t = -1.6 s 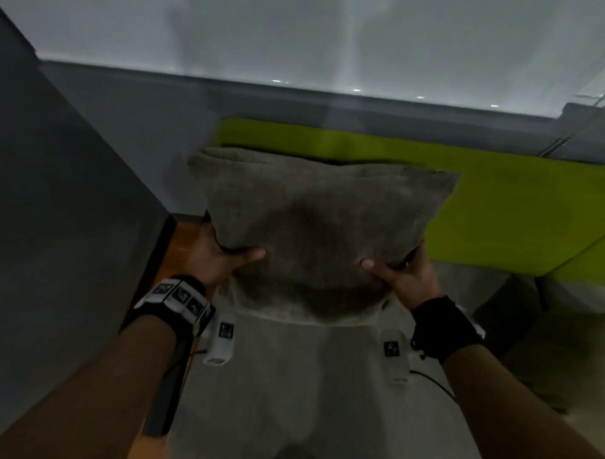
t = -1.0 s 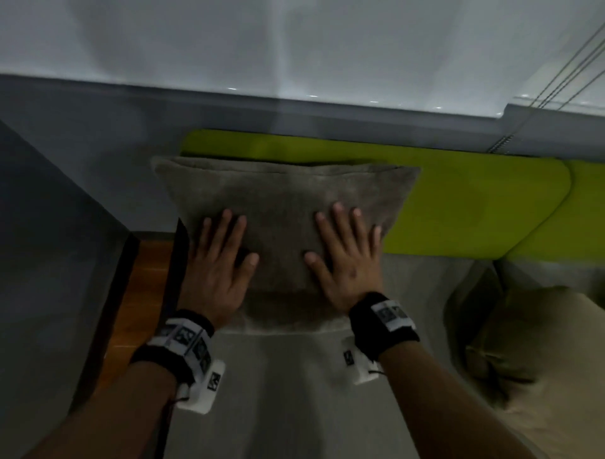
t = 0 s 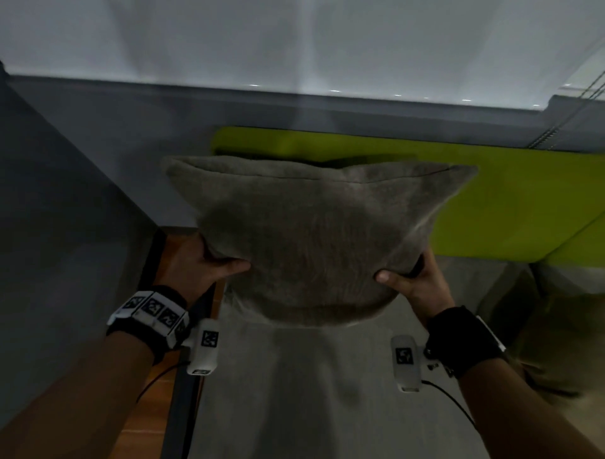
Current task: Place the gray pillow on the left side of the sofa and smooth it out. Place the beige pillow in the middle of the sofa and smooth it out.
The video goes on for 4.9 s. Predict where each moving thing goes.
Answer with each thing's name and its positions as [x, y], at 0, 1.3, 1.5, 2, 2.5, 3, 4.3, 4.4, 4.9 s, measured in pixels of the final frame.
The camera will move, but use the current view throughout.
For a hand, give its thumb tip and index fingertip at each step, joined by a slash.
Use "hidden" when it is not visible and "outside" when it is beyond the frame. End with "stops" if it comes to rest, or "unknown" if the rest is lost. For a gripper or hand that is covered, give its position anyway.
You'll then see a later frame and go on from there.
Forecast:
gray plush pillow: [315, 238] [337, 254] stops
beige woven pillow: [570, 360] [570, 360] [570, 360] [569, 392] [572, 264] [556, 270] [553, 274] [559, 275] [568, 273]
left hand: [253, 261]/[235, 223] [576, 358]/[543, 331] outside outside/[559, 339] outside/[547, 256] outside/[557, 257] [575, 248]/[556, 246] [597, 250]/[578, 250] [578, 217]/[582, 217]
right hand: [372, 274]/[396, 230] outside outside outside outside outside outside outside outside

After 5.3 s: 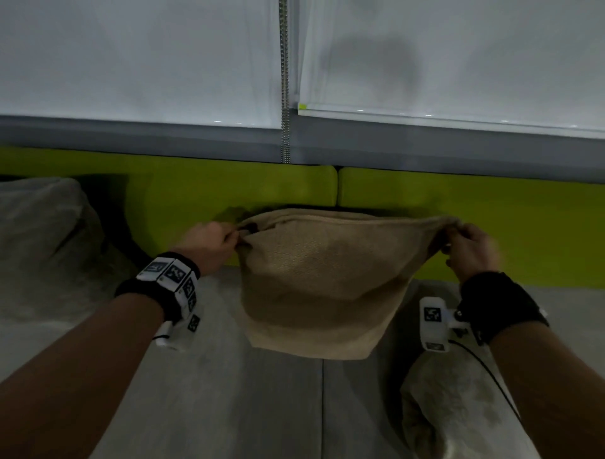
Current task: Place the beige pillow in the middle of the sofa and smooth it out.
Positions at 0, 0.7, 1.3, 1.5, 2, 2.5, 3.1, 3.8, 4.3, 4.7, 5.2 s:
beige woven pillow: [326, 279] [321, 280] [318, 277] [320, 276] [317, 267] [314, 275] [319, 268] [319, 263] [317, 273] [316, 271] [321, 271]
left hand: [236, 231]/[233, 239] [232, 202]/[232, 205] [208, 178]/[205, 187] [273, 223]/[268, 202] [298, 237]/[287, 204] [225, 200]/[209, 178] [220, 192]/[219, 195] [303, 244]/[292, 213] [230, 206]/[205, 187] [203, 194]/[210, 200] [221, 225]/[230, 230]
right hand: [446, 224]/[439, 233] [443, 226]/[437, 236] [448, 228]/[444, 228] [380, 253]/[387, 222] [346, 230]/[358, 204] [429, 237]/[431, 227] [439, 212]/[431, 221] [331, 271]/[357, 214] [426, 232]/[436, 221] [443, 222]/[435, 223] [430, 255]/[427, 253]

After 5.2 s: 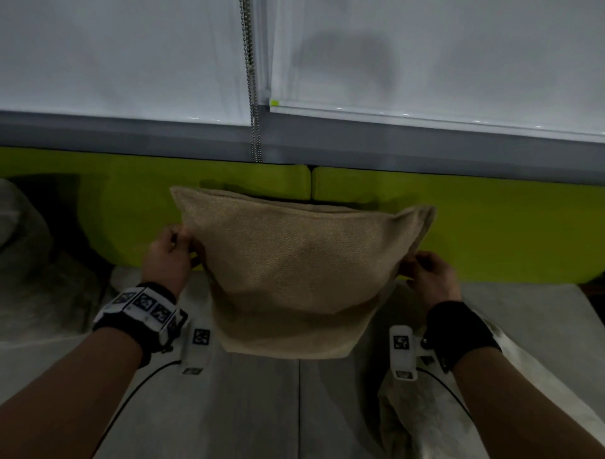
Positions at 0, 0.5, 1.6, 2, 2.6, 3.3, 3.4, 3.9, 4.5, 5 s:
beige woven pillow: [297, 274] [298, 270] [308, 280] [311, 277] [318, 280] [307, 271] [306, 258] [285, 279] [316, 282] [321, 278]
left hand: [186, 229]/[195, 234] [178, 223]/[187, 224] [211, 235]/[221, 217] [184, 207]/[189, 215] [303, 348]/[275, 326] [205, 238]/[203, 253] [219, 230]/[207, 244] [258, 229]/[240, 193] [274, 332]/[245, 253] [266, 304]/[245, 255]
right hand: [405, 257]/[402, 254] [420, 228]/[413, 238] [414, 243]/[409, 231] [443, 216]/[434, 214] [317, 322]/[336, 241] [359, 328]/[391, 266] [378, 324]/[450, 253] [324, 297]/[358, 248] [374, 274]/[394, 258] [380, 280]/[406, 248]

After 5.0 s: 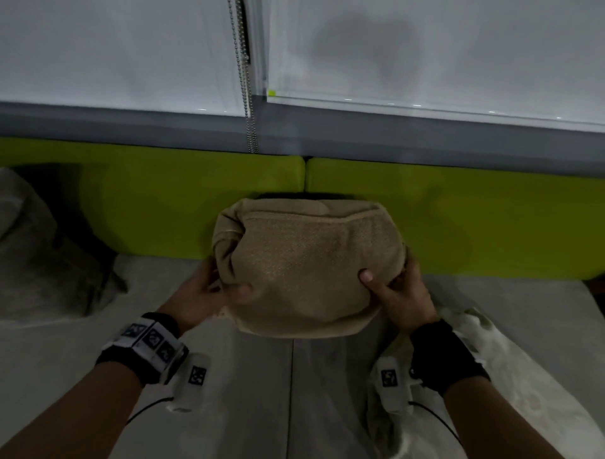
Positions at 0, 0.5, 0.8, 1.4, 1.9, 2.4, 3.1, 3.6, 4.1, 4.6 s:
beige woven pillow: [308, 267] [309, 268] [305, 273] [312, 274] [303, 273] [304, 273] [306, 269] [300, 262] [306, 266] [310, 245]
left hand: [252, 291]/[235, 243] [242, 246]/[243, 222] [221, 254]/[225, 240] [223, 239]/[228, 211] [203, 218]/[209, 210] [191, 229]/[205, 226] [226, 258]/[231, 241] [205, 247]/[216, 244] [217, 236]/[208, 227] [302, 263]/[296, 229]
right hand: [365, 269]/[396, 239] [391, 248]/[386, 249] [383, 246]/[376, 243] [419, 231]/[424, 231] [415, 230]/[419, 233] [425, 236]/[426, 233] [401, 273]/[396, 262] [408, 262]/[403, 259] [413, 263]/[416, 259] [316, 258]/[323, 223]

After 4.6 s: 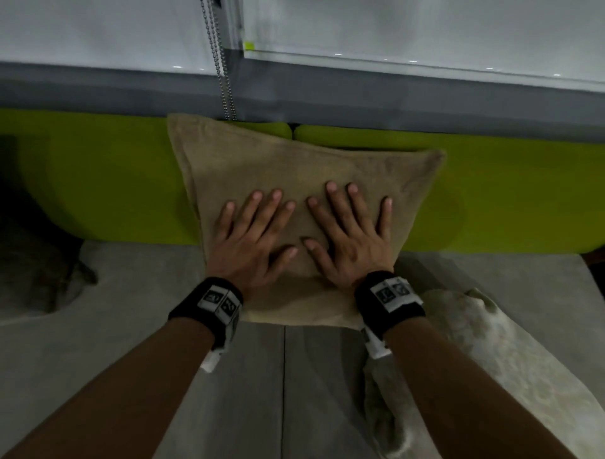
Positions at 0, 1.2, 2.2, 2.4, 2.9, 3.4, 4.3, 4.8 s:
beige woven pillow: [301, 227] [293, 251] [289, 261] [293, 267] [292, 264] [299, 257] [303, 249] [293, 231]
left hand: [292, 248]/[284, 209] [179, 154]/[178, 149] [281, 178]/[278, 181] [256, 170]/[251, 181] [260, 183]/[250, 186] [181, 163]/[165, 141] [183, 218]/[200, 210] [173, 216]/[180, 223]
right hand: [308, 242]/[315, 201] [425, 195]/[425, 194] [355, 187]/[346, 185] [374, 183]/[374, 187] [347, 183]/[352, 193] [449, 181]/[456, 162] [414, 244]/[400, 239] [423, 208]/[413, 222]

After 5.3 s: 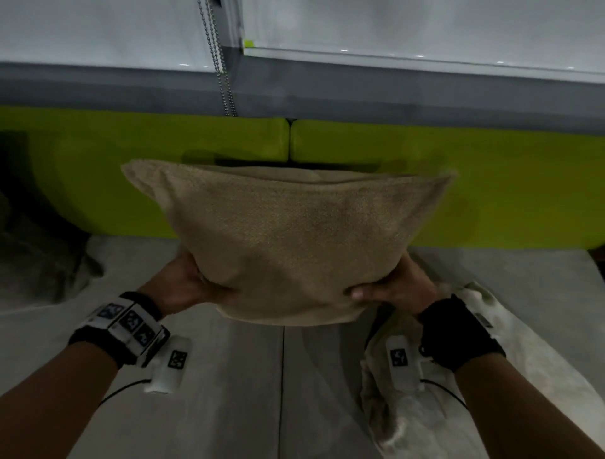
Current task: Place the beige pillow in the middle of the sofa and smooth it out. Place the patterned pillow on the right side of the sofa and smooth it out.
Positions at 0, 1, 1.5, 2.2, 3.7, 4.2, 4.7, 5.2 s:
beige woven pillow: [293, 241] [288, 240] [280, 241] stops
cream floral patterned pillow: [473, 379] [473, 379] outside outside outside outside outside outside
left hand: [238, 296]/[218, 234] [241, 301]/[229, 279] [473, 367]/[435, 308] outside/[559, 283] outside outside/[595, 222] outside outside/[594, 177]
right hand: [350, 295]/[371, 232] [339, 287]/[394, 244] outside outside outside outside outside outside

